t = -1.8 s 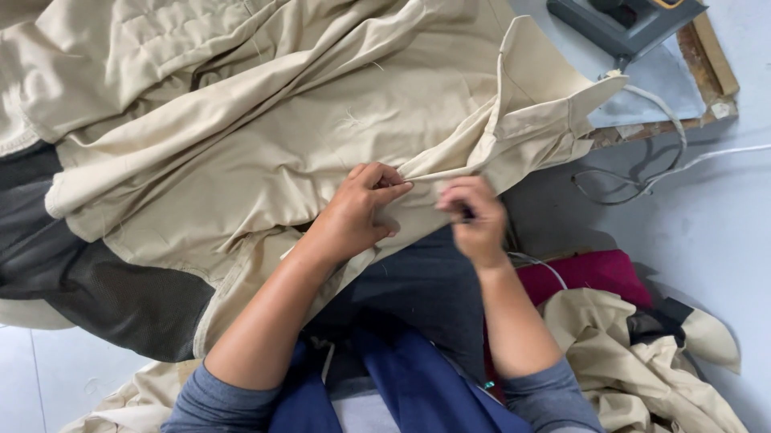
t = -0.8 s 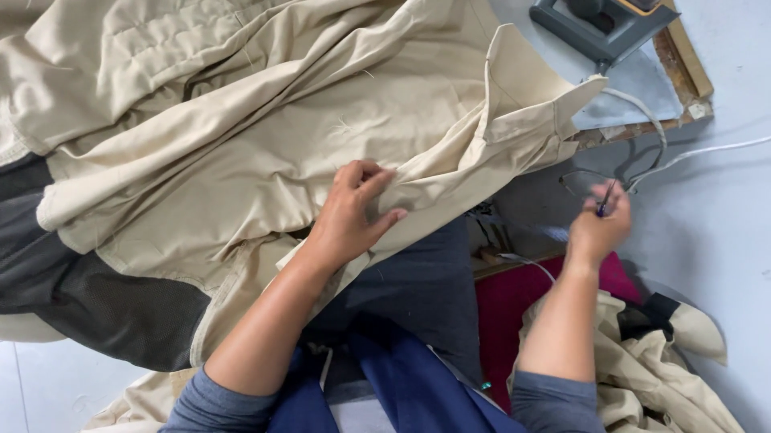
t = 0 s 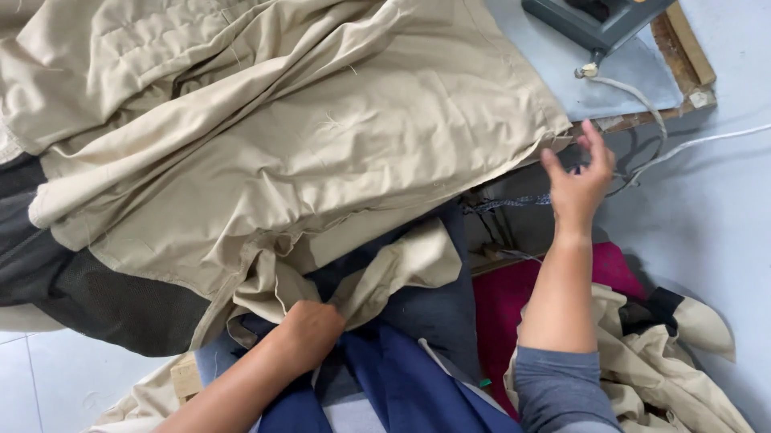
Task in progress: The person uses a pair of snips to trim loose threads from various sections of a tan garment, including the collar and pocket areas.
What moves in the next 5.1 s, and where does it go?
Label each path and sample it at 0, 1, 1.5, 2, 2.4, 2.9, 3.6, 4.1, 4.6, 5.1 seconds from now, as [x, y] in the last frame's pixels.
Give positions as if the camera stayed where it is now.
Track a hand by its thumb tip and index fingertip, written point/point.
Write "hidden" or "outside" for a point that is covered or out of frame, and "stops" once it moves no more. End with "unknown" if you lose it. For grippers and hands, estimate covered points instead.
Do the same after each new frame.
tan shirt with dark mesh panel: [277, 162] [270, 148] [257, 129] [256, 144] [266, 148] [263, 149] [264, 145] [263, 146] [266, 149] [269, 151]
blue-handled thread snips with lanyard: [579, 170] [622, 79] [497, 136] [471, 160] [496, 154] [539, 165] [532, 165] [499, 155] [465, 159] [528, 166]
left hand: [323, 333]/[325, 342] [424, 170]/[429, 163] [331, 160]/[346, 142] [448, 161]/[463, 134] [462, 167]/[466, 137] [460, 155]/[462, 147] [466, 162]/[471, 148] [466, 161]/[477, 150] [463, 159]/[463, 147] [468, 152]/[466, 152]
right hand: [547, 150]/[579, 128] [596, 49]/[586, 60] [471, 126]/[466, 125] [448, 159]/[466, 142] [465, 138]/[470, 135] [506, 161]/[525, 144] [484, 170]/[502, 148] [476, 150]/[480, 155] [454, 150]/[458, 142] [520, 170]/[518, 149]

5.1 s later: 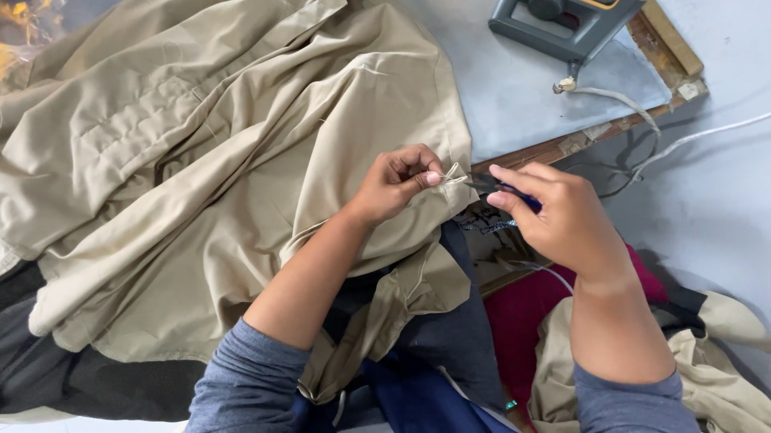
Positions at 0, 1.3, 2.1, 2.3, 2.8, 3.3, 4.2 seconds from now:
blue-handled thread snips with lanyard: [500, 189] [483, 188] [477, 193] [473, 189] [469, 191] [465, 182] [530, 194]
right hand: [493, 193]/[488, 172] [478, 194]/[481, 182] [470, 195]/[472, 186] [472, 196]/[473, 181] [471, 195]/[473, 184] [452, 184]/[457, 177] [499, 180]/[501, 156]

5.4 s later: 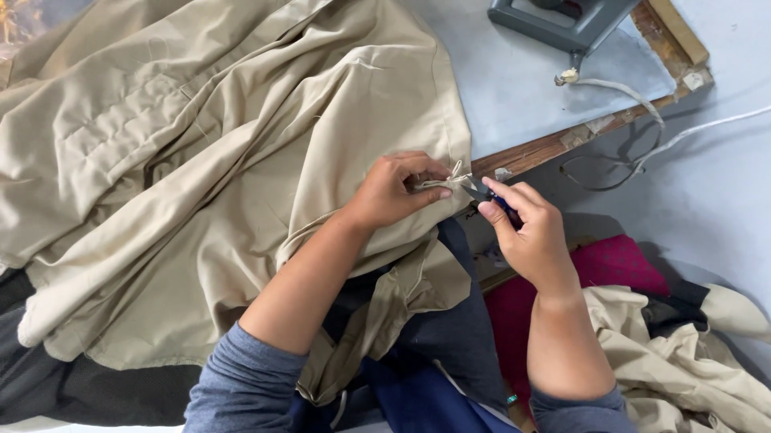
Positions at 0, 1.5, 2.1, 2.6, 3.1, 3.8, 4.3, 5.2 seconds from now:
tan shirt with dark mesh panel: [241, 210] [239, 210] [237, 208] [240, 199] [277, 215] [280, 198] [279, 189] [244, 207]
blue-handled thread snips with lanyard: [492, 200] [516, 187] [574, 193] [516, 202] [695, 172] [654, 71] [571, 104] [413, 168]
left hand: [451, 195]/[449, 176] [447, 200]/[451, 161] [435, 209]/[455, 187] [366, 267]/[372, 261] [353, 319]/[352, 316] [289, 325]/[290, 308] outside [295, 267]/[272, 223]
right hand: [482, 204]/[484, 186] [483, 188]/[495, 172] [548, 182]/[557, 184] [485, 195]/[490, 197] [643, 153]/[644, 165] [628, 65]/[633, 73] [609, 43]/[604, 26] [406, 155]/[397, 141]

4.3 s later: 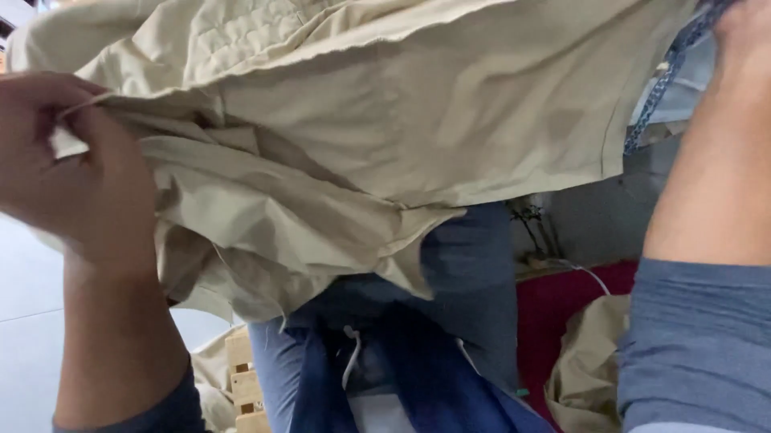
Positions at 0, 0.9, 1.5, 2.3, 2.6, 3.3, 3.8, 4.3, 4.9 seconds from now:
tan shirt with dark mesh panel: [361, 120] [321, 136] [327, 140] [335, 146] [338, 144] [314, 150] [323, 153] [307, 156] [310, 157]
blue-handled thread snips with lanyard: [660, 103] [484, 135] [541, 176] [511, 188] [550, 206] [687, 222] [431, 221] [404, 141] [423, 171]
left hand: [67, 119]/[103, 120] [358, 200]/[346, 153] [474, 191]/[494, 182] [492, 149]/[486, 152] [502, 165]/[501, 172] [402, 236]/[399, 215] [388, 281]/[386, 268] [353, 230]/[349, 217] [217, 231]/[223, 214]
right hand: [716, 49]/[714, 31] [480, 121]/[476, 105] [514, 171]/[522, 164] [506, 192]/[517, 174] [519, 195]/[534, 178] [652, 208]/[683, 197] [446, 212]/[416, 202] [403, 144]/[395, 123] [628, 148]/[617, 181]

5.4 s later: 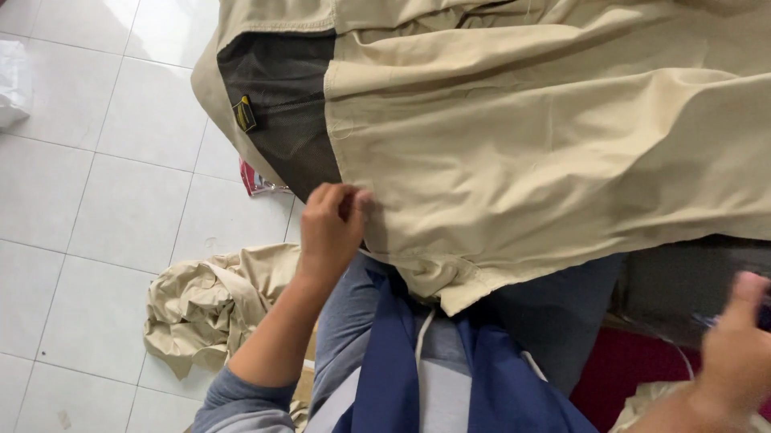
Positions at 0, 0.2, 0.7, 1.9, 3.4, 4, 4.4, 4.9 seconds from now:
tan shirt with dark mesh panel: [476, 138] [476, 138] [478, 131] [484, 123] stops
blue-handled thread snips with lanyard: [582, 238] [587, 257] [408, 229] [492, 203] [503, 212] [506, 213] [488, 210] [442, 131]
left hand: [365, 195]/[355, 196] [388, 213]/[381, 215] [374, 207]/[373, 212] [429, 161]/[430, 158] [399, 173]/[406, 158] [408, 158]/[408, 158] [238, 149]/[238, 139] [354, 98]/[349, 105]
right hand: [741, 268]/[770, 266] [555, 247]/[577, 221] [410, 239]/[412, 215] [478, 201]/[486, 186] [488, 208]/[494, 190] [492, 211]/[499, 194] [473, 206]/[480, 190] [424, 139]/[436, 110]

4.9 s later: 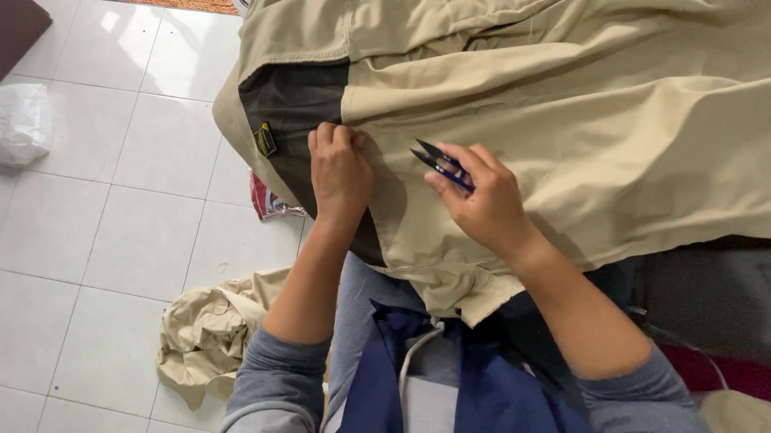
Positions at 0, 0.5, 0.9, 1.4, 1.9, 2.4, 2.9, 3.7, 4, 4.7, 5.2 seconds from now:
tan shirt with dark mesh panel: [488, 150] [491, 147] [483, 145] [483, 145] [483, 145] [486, 125] [479, 134] [476, 138] [471, 135] [473, 157] [504, 147]
blue-handled thread snips with lanyard: [443, 166] [382, 137] [390, 158] [584, 253] outside outside outside outside outside [733, 124] [769, 171]
left hand: [358, 136]/[353, 142] [349, 140]/[352, 147] [300, 156]/[305, 162] [269, 194]/[210, 154] [528, 242]/[544, 189] [634, 176]/[643, 117] [627, 185]/[645, 130] [491, 301]/[531, 283] [487, 329]/[526, 323] [425, 150]/[416, 106] [323, 180]/[283, 132]
right hand: [426, 174]/[436, 147] [385, 147]/[390, 134] [385, 169]/[384, 146] [570, 256]/[576, 232] [758, 253]/[753, 251] [760, 107]/outside outside outside outside [711, 117]/[739, 106] [729, 155]/[736, 163]

